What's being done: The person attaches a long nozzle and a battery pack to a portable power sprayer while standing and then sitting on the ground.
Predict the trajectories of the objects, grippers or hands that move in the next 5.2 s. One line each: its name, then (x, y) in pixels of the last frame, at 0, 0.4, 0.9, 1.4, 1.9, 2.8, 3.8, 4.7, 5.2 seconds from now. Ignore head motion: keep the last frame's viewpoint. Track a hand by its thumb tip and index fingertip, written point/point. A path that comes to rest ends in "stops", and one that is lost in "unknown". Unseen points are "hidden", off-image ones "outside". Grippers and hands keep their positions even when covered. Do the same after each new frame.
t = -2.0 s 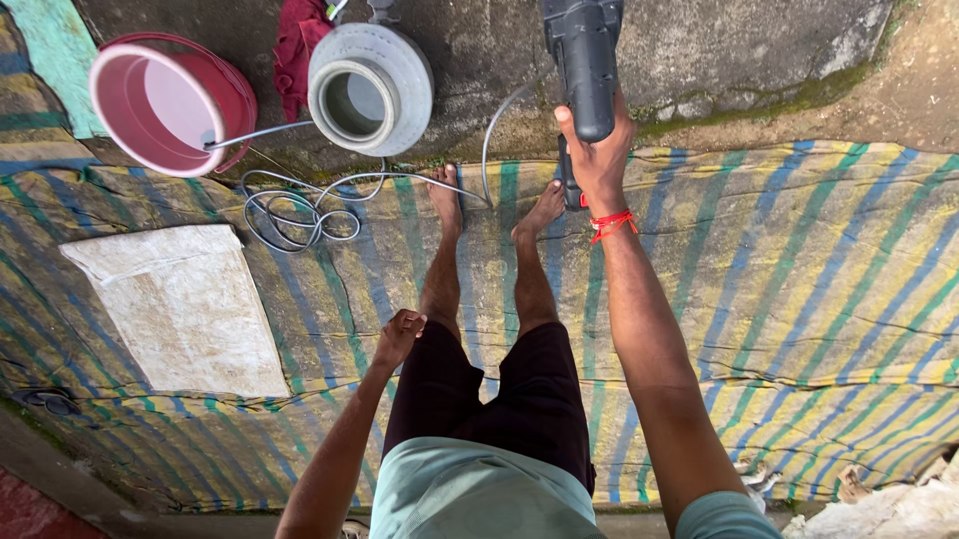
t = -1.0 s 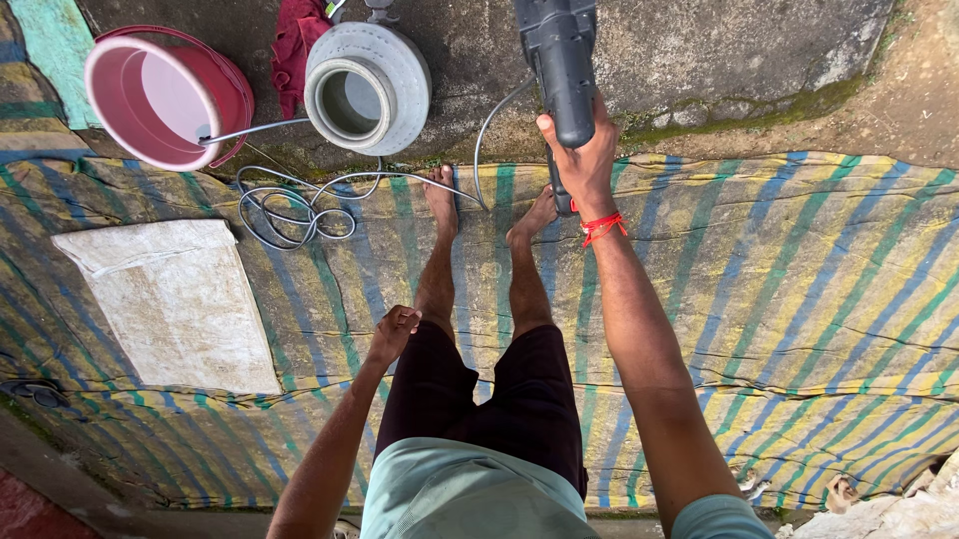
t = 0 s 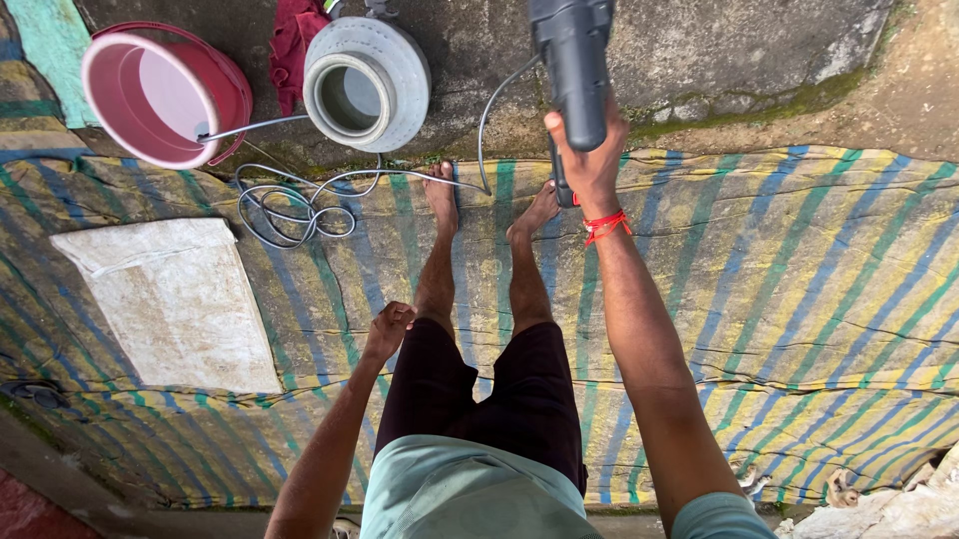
black cordless power sprayer: (575, 72) (524, 81) (530, 83) (517, 75) (525, 76) (516, 72) (544, 66) (555, 72) (551, 78)
left hand: (415, 310)/(410, 309) (421, 306)/(415, 308) (431, 303)/(427, 311) outside/(555, 466) outside/(624, 538) (555, 501)/(519, 453) (395, 320)/(379, 340) (402, 315)/(388, 336) (404, 313)/(388, 333)
right hand: (551, 115)/(573, 87) (516, 148)/(537, 124) (516, 142)/(534, 114) (502, 128)/(528, 98) (504, 120)/(529, 95) (496, 129)/(524, 91) (516, 114)/(542, 91) (529, 131)/(551, 105) (530, 143)/(547, 113)

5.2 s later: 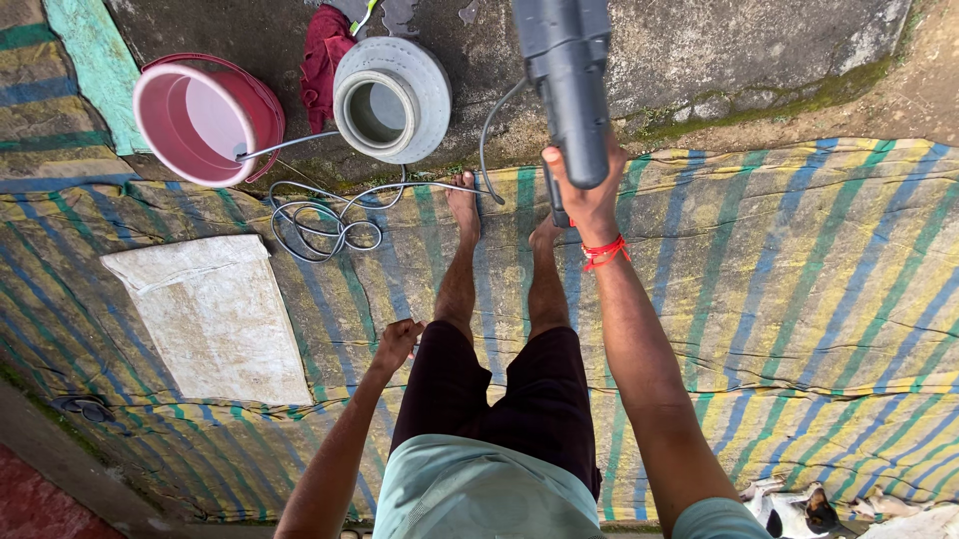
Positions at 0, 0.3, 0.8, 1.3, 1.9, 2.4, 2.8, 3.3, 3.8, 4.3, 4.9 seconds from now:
black cordless power sprayer: (569, 90) (603, 90) (598, 88) (549, 89) (495, 96) (565, 73) (586, 76) (556, 82) (568, 80) (601, 81) (596, 81)
left hand: (424, 323)/(409, 343) (422, 323)/(407, 345) (428, 319)/(411, 339) (435, 316)/(421, 337) stops
right hand: (550, 153)/(565, 123) (574, 155)/(590, 138) (572, 157)/(585, 140) (538, 164)/(548, 138) (497, 172)/(517, 141) (545, 137)/(556, 116) (558, 141)/(568, 126) (546, 159)/(561, 129) (556, 145)/(570, 121) (578, 137)/(588, 132) (572, 127)/(579, 124)

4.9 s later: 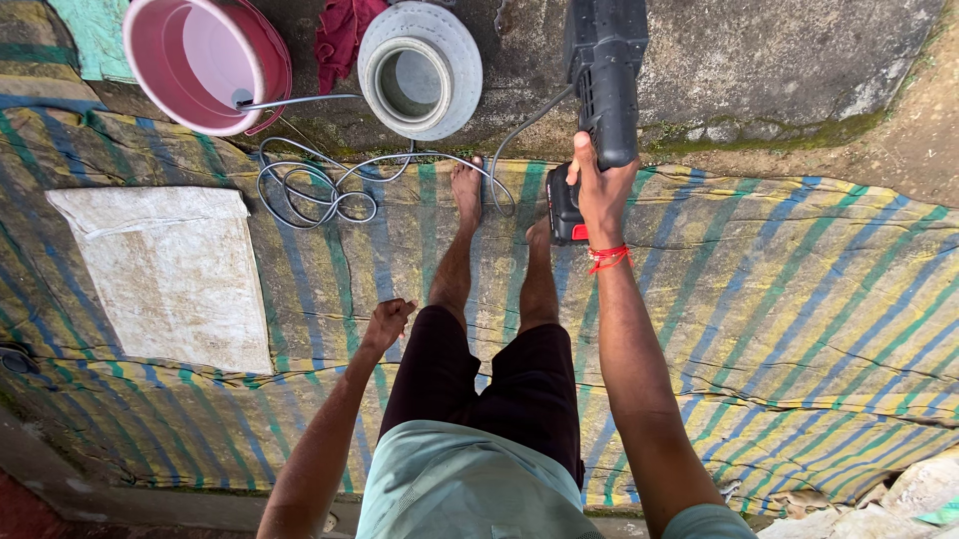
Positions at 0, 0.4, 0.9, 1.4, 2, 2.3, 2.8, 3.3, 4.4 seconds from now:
black cordless power sprayer: (605, 93) (562, 91) (623, 98) (606, 99) (622, 87) (650, 56) (681, 25) outside outside
left hand: (415, 303)/(399, 324) (420, 303)/(401, 322) (419, 305)/(400, 324) (417, 303)/(399, 323) (413, 300)/(394, 321) (413, 303)/(397, 324) (404, 307)/(389, 329) (452, 326)/(444, 345) (475, 316)/(463, 337)
right hand: (577, 136)/(583, 133) (542, 144)/(552, 131) (626, 125)/(608, 129) (606, 130)/(593, 131) (630, 112)/(610, 114) (664, 72)/(632, 83) outside/(673, 11) outside outside

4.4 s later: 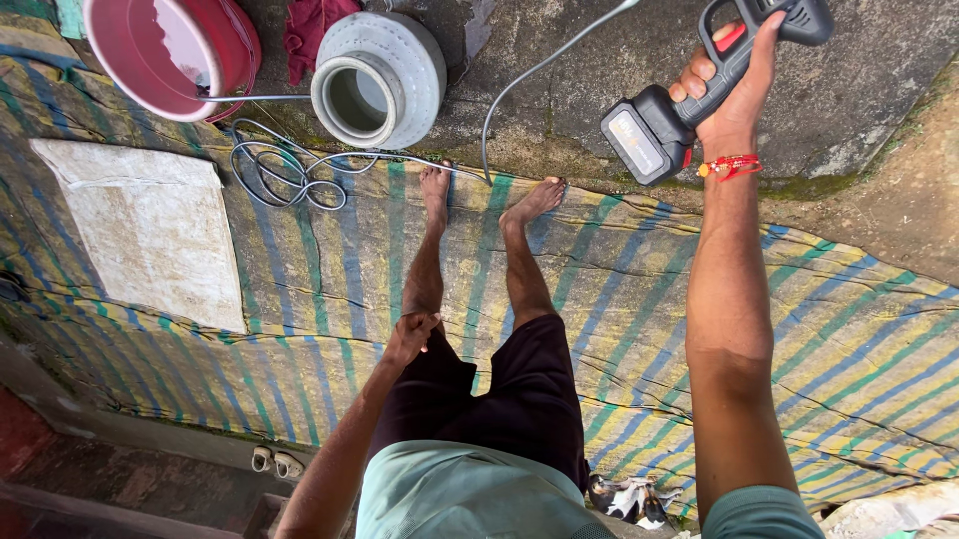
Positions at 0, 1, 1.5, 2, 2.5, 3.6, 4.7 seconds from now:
black cordless power sprayer: (730, 57) (707, 52) (700, 38) (705, 16) outside (788, 49) (817, 56)
thin grey hose: (474, 177) (474, 177) (474, 177) (474, 177) (474, 177) (474, 177) (525, 102)
left hand: (437, 315)/(424, 334) (423, 310)/(416, 330) (429, 309)/(414, 333) (421, 298)/(409, 321) (466, 272)/(446, 290) (488, 251)/(473, 267) (654, 91)/(661, 83)
right hand: (792, 25)/(726, 36) (773, 3)/(710, 28) outside/(703, 12) outside outside/(696, 10) (834, 76)/(763, 90) (859, 88)/(790, 103)

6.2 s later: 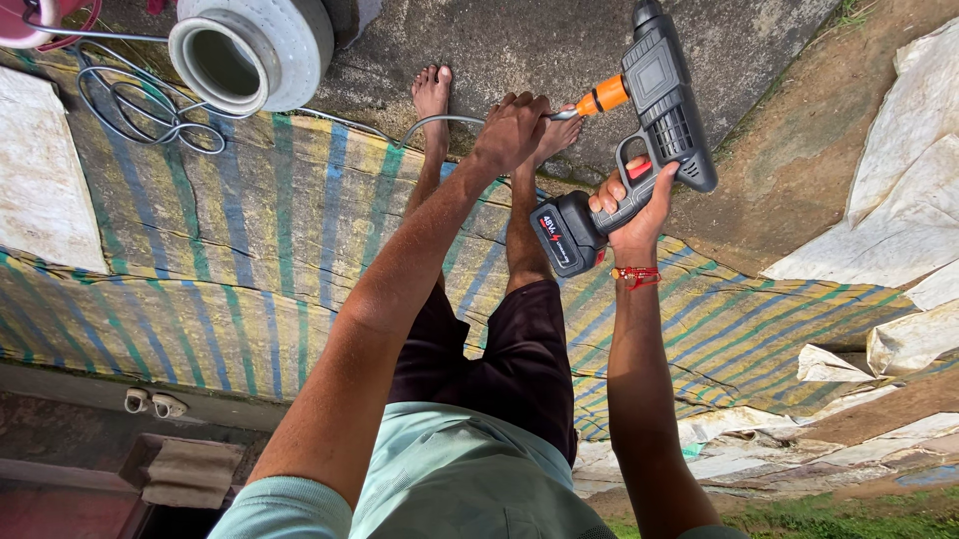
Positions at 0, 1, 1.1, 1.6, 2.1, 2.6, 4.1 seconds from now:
black cordless power sprayer: (656, 132) (642, 123) (640, 125) (630, 114) (624, 113) (626, 106) (630, 99)
thin grey hose: (424, 121) (423, 123) (422, 122) (418, 121) (417, 120) (415, 119) (411, 107)
left hand: (542, 123)/(541, 115) (531, 125)/(532, 110) (527, 126)/(532, 111) (517, 121)/(520, 103) (514, 118)/(514, 100) (520, 114)/(517, 96) (512, 103)/(510, 79)
right hand: (681, 169)/(634, 167) (663, 156)/(618, 155) (662, 161)/(617, 158) (651, 149)/(606, 148) (645, 148)/(601, 148) (648, 140)/(602, 141) (652, 136)/(602, 134)

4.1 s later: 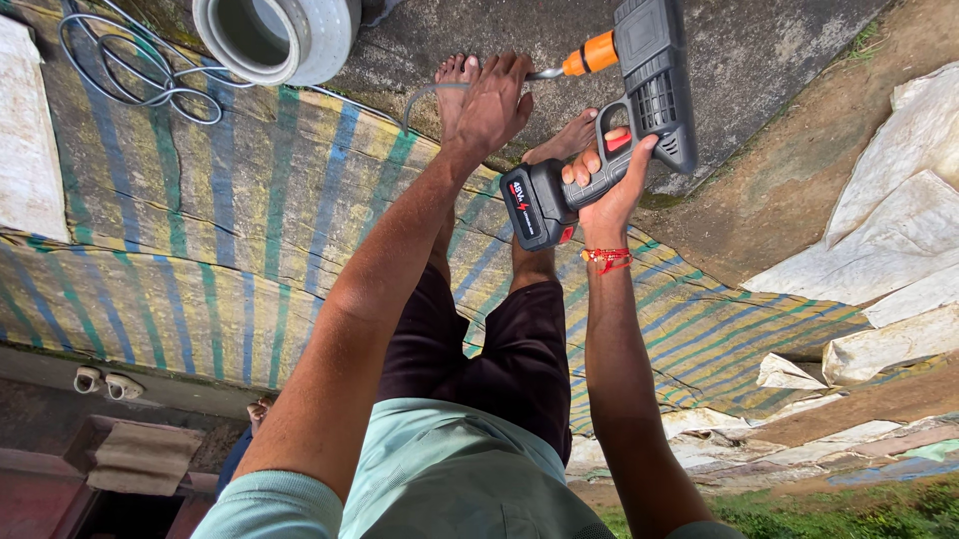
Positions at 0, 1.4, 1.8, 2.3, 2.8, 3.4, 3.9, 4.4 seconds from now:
black cordless power sprayer: (644, 105) (630, 94) (629, 87) (633, 86) (632, 83) (628, 77) (628, 68) (613, 54)
thin grey hose: (418, 91) (419, 112) (421, 110) (411, 95) (418, 107) (418, 97) (410, 93) (411, 100)
left hand: (522, 98)/(522, 74) (523, 92)/(519, 74) (515, 91)/(514, 67) (518, 87)/(518, 56) (511, 90)/(514, 67) (518, 82)/(512, 64) (515, 73)/(506, 47) (505, 67)/(497, 36)
right hand: (663, 144)/(613, 137) (652, 128)/(606, 131) (650, 122)/(606, 124) (651, 123)/(606, 123) (654, 117)/(610, 121) (645, 114)/(605, 116) (648, 105)/(602, 110) (635, 87)/(591, 92)

